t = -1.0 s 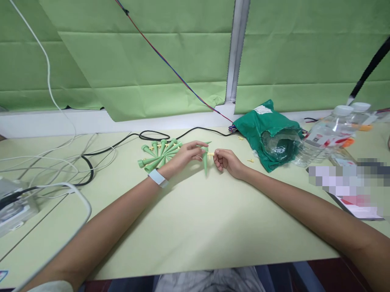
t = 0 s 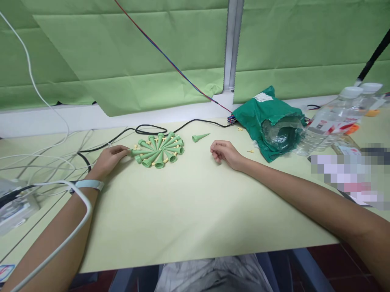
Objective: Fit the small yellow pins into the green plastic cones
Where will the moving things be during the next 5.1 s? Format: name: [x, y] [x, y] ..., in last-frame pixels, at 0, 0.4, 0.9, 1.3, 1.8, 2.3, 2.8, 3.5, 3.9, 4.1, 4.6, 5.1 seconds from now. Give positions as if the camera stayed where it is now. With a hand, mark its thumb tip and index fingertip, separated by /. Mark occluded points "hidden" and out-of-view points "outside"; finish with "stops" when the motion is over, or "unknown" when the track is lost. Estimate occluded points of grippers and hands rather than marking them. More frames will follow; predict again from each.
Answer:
green plastic cone: [199, 137] [199, 137] [199, 137] [199, 137] [199, 136] [207, 154] [210, 166] [201, 160] stops
small yellow pin: [240, 129] [240, 129] [240, 129] [240, 129] [240, 129] hidden hidden hidden [204, 158] [205, 157] [203, 154] [204, 154]
left hand: [130, 153]/[130, 154] [134, 155]/[133, 157] [133, 154]/[133, 155] [133, 146]/[134, 145] [197, 139]/[195, 133] [209, 154]/[209, 151] [208, 155]/[216, 152] [204, 159]/[206, 145] [205, 157]/[205, 150] [205, 156]/[204, 149] [205, 158]/[200, 151] [205, 157]/[197, 152]
right hand: [210, 148]/[213, 152] [210, 149]/[213, 153] [210, 149]/[213, 153] [208, 152]/[211, 156] [206, 163]/[207, 166] [235, 126]/[235, 126] [239, 129]/[238, 128] [215, 136]/[216, 136] [206, 155]/[209, 154] [207, 156]/[209, 154] [206, 155]/[209, 154] [207, 154]/[214, 154]

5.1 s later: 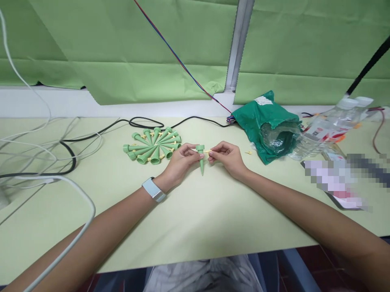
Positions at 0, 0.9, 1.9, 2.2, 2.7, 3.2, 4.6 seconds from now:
green plastic cone: [201, 157] [204, 159] [206, 162] [205, 164] [205, 165] [198, 160] [198, 161]
small yellow pin: [207, 152] [208, 154] [209, 157] [208, 160] [209, 160] [204, 158] [205, 157]
small yellow pin: [249, 152] [249, 152] [249, 152] [249, 152] [249, 152] [249, 152] [215, 159]
left hand: [206, 155]/[198, 150] [206, 152]/[202, 153] [207, 158]/[201, 157] [206, 159]/[199, 159] [207, 159]/[201, 158] [204, 154]/[205, 150] [209, 163]/[205, 157]
right hand: [209, 153]/[214, 153] [209, 154]/[212, 153] [209, 158]/[211, 158] [208, 160]/[211, 160] [207, 159]/[212, 159] [212, 152]/[215, 156] [218, 160]/[213, 158]

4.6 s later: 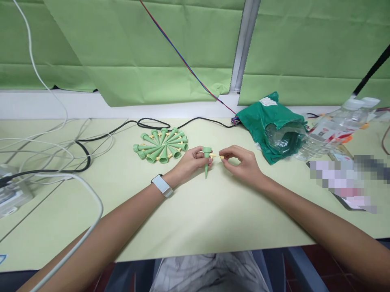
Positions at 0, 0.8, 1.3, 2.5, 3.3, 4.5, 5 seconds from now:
green plastic cone: [207, 159] [209, 161] [209, 161] [210, 162] [212, 162] [217, 161] [213, 157]
small yellow pin: [222, 157] [219, 159] [219, 158] [219, 160] [220, 158] [226, 164] [221, 163]
left hand: [216, 161]/[212, 156] [217, 163]/[215, 159] [217, 164]/[214, 159] [217, 164]/[214, 161] [221, 165]/[217, 160] [226, 168]/[220, 162] [224, 166]/[218, 158]
right hand: [224, 159]/[219, 157] [219, 161]/[219, 149] [220, 159]/[220, 156] [220, 164]/[219, 162] [219, 162]/[221, 169] [224, 155]/[228, 171] [222, 156]/[224, 168]

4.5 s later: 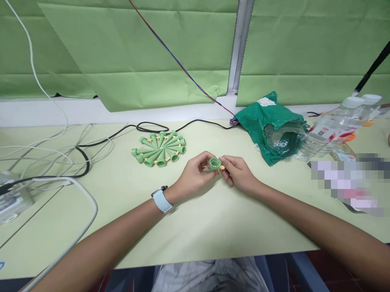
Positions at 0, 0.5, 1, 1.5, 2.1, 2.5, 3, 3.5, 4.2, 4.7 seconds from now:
green plastic cone: [214, 165] [210, 160] [212, 168] [212, 163] [208, 169] [212, 168] [213, 170] [217, 173] [134, 133] [136, 147]
small yellow pin: hidden [215, 164] [216, 165] [216, 167] [214, 166] [217, 163] [217, 163] [218, 163] [132, 128] hidden
left hand: [223, 172]/[216, 165] [220, 169]/[214, 161] [220, 171]/[217, 164] [219, 170]/[215, 164] [219, 172]/[216, 165] [216, 165]/[214, 166] [216, 165]/[213, 168] [216, 168]/[218, 163] [125, 131]/[126, 131] [132, 144]/[134, 145]
right hand: [221, 158]/[226, 174] [218, 159]/[222, 172] [219, 165]/[223, 175] [217, 162]/[222, 174] [216, 164]/[222, 177] [217, 162]/[220, 168] [216, 164]/[221, 161] [216, 165]/[222, 163] [217, 165]/[214, 159] [216, 168]/[213, 162]

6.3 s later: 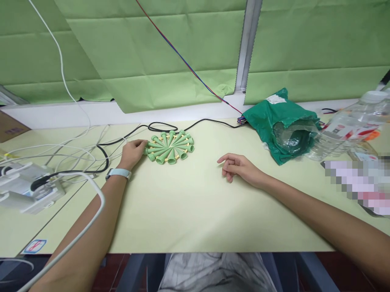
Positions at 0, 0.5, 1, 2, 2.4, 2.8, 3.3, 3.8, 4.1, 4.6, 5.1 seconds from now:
bunch of green plastic cones: [170, 147] [170, 147] [170, 147] [170, 147] [170, 147] [170, 147] [170, 147] [170, 147] [170, 147] [172, 146] [185, 144]
left hand: [146, 141]/[148, 144] [152, 134]/[154, 131] [221, 177]/[227, 164] stops
right hand: [223, 168]/[219, 164] [222, 168]/[219, 166] [228, 164]/[222, 156] stops

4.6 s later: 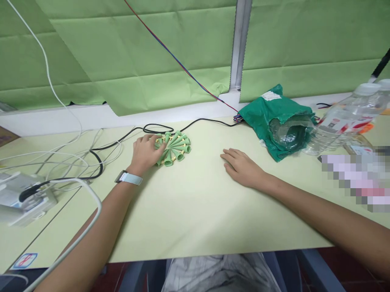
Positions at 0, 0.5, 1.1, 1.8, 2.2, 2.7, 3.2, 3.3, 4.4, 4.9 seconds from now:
bunch of green plastic cones: [169, 148] [182, 145] [196, 139] [200, 136] stops
green plastic cone with yellow pin: hidden hidden hidden [206, 147] [206, 160] [209, 156] [212, 164] stops
left hand: [165, 143]/[163, 138] [177, 142]/[176, 141] [202, 129]/[202, 130] [200, 146]/[212, 144] [204, 163]/[207, 160] [213, 162]/[212, 169] [216, 168]/[215, 167] [215, 169]/[214, 169] [217, 165]/[210, 173] [217, 168]/[213, 172]
right hand: [226, 164]/[220, 157] [226, 164]/[221, 158] [226, 163]/[220, 155] [224, 162]/[222, 149] [226, 162]/[222, 154] [219, 165]/[217, 169] [217, 171]/[220, 177] [217, 173]/[219, 179] [219, 169]/[221, 173] [219, 167]/[219, 173]

